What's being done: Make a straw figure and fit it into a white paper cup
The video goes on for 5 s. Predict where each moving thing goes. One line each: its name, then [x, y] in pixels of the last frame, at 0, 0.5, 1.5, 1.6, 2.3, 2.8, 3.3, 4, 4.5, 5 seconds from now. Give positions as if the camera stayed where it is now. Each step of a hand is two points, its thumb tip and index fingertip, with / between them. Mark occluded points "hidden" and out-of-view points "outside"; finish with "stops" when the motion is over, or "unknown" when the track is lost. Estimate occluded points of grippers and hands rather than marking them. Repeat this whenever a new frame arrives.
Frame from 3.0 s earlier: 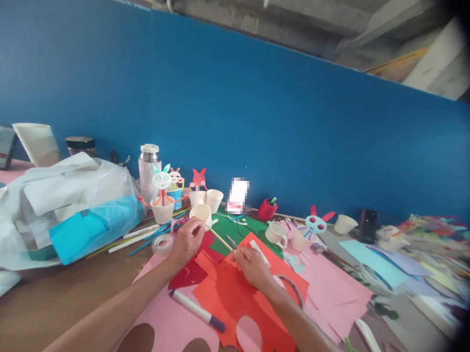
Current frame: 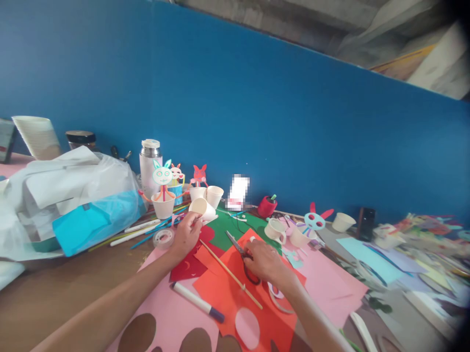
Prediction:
white paper cup: [203, 210] [203, 210] [202, 211] [202, 211] [202, 202] [211, 209] [208, 208] [211, 210] [212, 211] [213, 214]
black-handled scissors: [242, 250] [240, 251] [238, 241] [235, 240] [234, 239] [234, 242] [243, 229] [245, 227] [245, 227] [236, 241]
left hand: [201, 220]/[203, 218] [201, 219]/[203, 216] [199, 217]/[201, 210] [199, 216]/[200, 208] [209, 227]/[214, 226] [213, 231]/[217, 235] [208, 229]/[213, 230] [212, 228]/[215, 229] [212, 226]/[216, 228] [207, 220]/[209, 215]
right hand: [251, 256]/[247, 255] [255, 263]/[249, 255] [251, 246]/[234, 248] [240, 251]/[231, 245] [242, 249]/[238, 233] [239, 251]/[235, 235] [251, 241]/[250, 225] [252, 240]/[250, 225] [252, 238]/[249, 225] [244, 251]/[234, 250]

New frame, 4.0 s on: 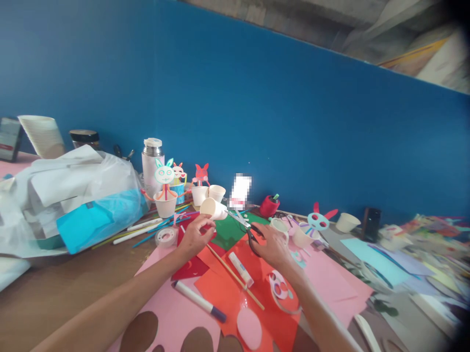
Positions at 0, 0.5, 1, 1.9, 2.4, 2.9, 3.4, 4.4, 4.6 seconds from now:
black-handled scissors: [247, 227] [247, 226] [238, 241] [233, 242] stops
left hand: [214, 227]/[217, 228] [214, 226]/[218, 227] [209, 219]/[210, 215] [211, 219]/[214, 219] [211, 218]/[214, 218] [210, 220]/[214, 221] [209, 223]/[213, 225] stops
right hand: [254, 239]/[252, 225] [254, 238]/[252, 225] [246, 251]/[236, 249] [241, 250]/[232, 251] [242, 249]/[231, 249] [241, 249]/[231, 251] [234, 255]/[230, 248] [240, 248]/[232, 249] [234, 256]/[231, 248]

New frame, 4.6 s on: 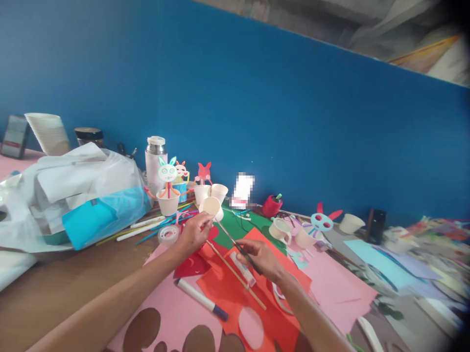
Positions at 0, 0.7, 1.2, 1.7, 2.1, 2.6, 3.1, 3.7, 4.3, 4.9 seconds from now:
white paper cup: [211, 209] [212, 210] [212, 207] [220, 204] [218, 201] [215, 200] [206, 201] [201, 209] [207, 211] [195, 208]
black-handled scissors: [236, 243] [236, 243] [235, 244] [232, 246] [231, 245] [232, 245] [228, 248] [230, 245] [238, 238] [239, 244]
left hand: [211, 223]/[216, 224] [211, 224]/[221, 219] [212, 220]/[218, 214] [216, 219]/[215, 211] [214, 213]/[214, 216] [213, 215]/[212, 211] [212, 217]/[214, 210] [207, 217]/[213, 210] [198, 206]/[211, 210] [188, 207]/[204, 207]
right hand: [236, 256]/[233, 247] [243, 256]/[238, 239] [245, 243]/[227, 249] [234, 256]/[225, 250] [232, 259]/[231, 246] [242, 248]/[224, 251] [229, 261]/[222, 253] [229, 263]/[226, 244] [242, 250]/[240, 231] [245, 259]/[238, 249]

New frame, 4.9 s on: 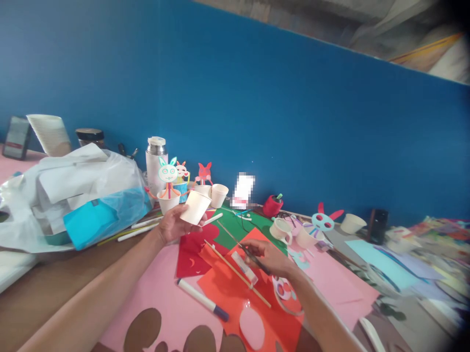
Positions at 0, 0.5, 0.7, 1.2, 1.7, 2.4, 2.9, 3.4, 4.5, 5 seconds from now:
white paper cup: [195, 208] [195, 212] [199, 214] [203, 212] [209, 211] [210, 215] [208, 216] [210, 217] stops
left hand: [189, 207]/[205, 207] [187, 207]/[209, 211] [191, 213]/[209, 214] [196, 208]/[208, 207] [211, 223]/[205, 203] [212, 226]/[207, 207] [211, 225]/[204, 211] [209, 225]/[205, 223] [206, 226]/[209, 225] [208, 223]/[212, 224]
right hand: [245, 259]/[239, 249] [248, 254]/[247, 243] [249, 255]/[248, 243] [248, 253]/[247, 242] [248, 252]/[246, 240] [240, 245]/[239, 234] [239, 257]/[234, 256] [238, 257]/[234, 255] [247, 251]/[240, 250] [247, 250]/[239, 249]

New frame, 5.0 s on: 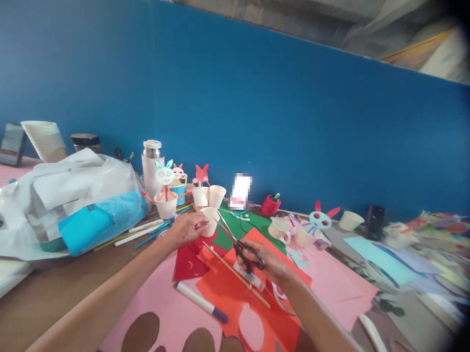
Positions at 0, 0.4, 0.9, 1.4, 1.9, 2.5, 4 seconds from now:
black-handled scissors: [236, 242] [230, 247] [229, 247] [228, 247] [227, 247] stops
right hand: [244, 251]/[237, 250] [238, 255]/[232, 254] [235, 257]/[229, 254] [234, 256]/[229, 254] [233, 256]/[228, 254] [232, 256]/[226, 255] [228, 265]/[225, 255]

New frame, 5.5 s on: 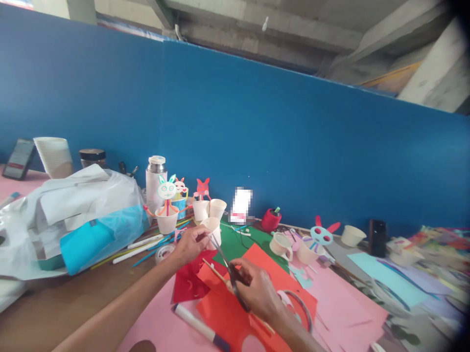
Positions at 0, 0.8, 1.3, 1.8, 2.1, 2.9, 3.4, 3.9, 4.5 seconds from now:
white paper cup: [211, 232] [213, 227] [222, 219] [218, 218] [216, 217] [212, 213] [205, 222] [202, 238] [213, 236]
black-handled scissors: [228, 268] [233, 263] [230, 267] [230, 262] [231, 260] [227, 260] [238, 254] [238, 260] [250, 259]
left hand: [210, 238]/[213, 240] [211, 236]/[217, 231] [214, 236]/[216, 227] [212, 232]/[212, 235] [212, 231]/[213, 235] [211, 231]/[211, 230] [202, 223]/[211, 226] [199, 226]/[210, 233] [211, 250]/[217, 223]
right hand: [230, 281]/[229, 272] [242, 264]/[228, 268] [229, 277]/[227, 267] [230, 277]/[228, 267] [235, 268]/[229, 268] [228, 274]/[224, 264] [242, 270]/[238, 248] [245, 275]/[237, 259] [263, 269]/[249, 269]

